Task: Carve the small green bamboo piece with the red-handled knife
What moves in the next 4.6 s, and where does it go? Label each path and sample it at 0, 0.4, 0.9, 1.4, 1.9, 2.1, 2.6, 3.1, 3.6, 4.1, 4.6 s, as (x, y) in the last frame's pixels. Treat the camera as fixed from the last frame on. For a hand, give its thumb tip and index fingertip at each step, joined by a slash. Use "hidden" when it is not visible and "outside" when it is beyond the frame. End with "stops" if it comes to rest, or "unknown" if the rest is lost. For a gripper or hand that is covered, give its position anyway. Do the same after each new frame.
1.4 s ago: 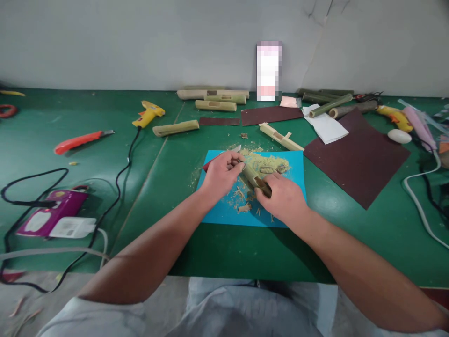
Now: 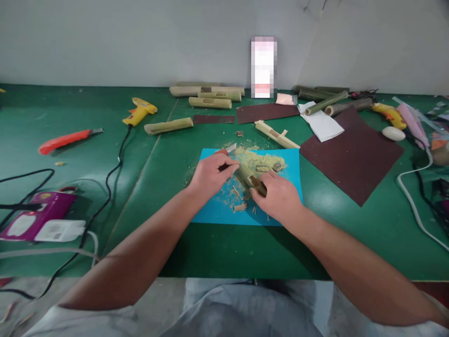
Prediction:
small dark piece of sandpaper: (224, 168) (232, 174) (233, 175) (232, 175) (234, 174) (239, 182) (237, 175) (232, 171) (239, 180) (236, 178) (233, 177)
left hand: (237, 165)/(238, 167) (241, 169)/(242, 173) (242, 168)/(243, 174) (242, 170)/(243, 173) (246, 174)/(247, 178) (249, 179)/(251, 181) (245, 174)/(247, 170) (240, 167)/(242, 170) (246, 175)/(246, 179) stops

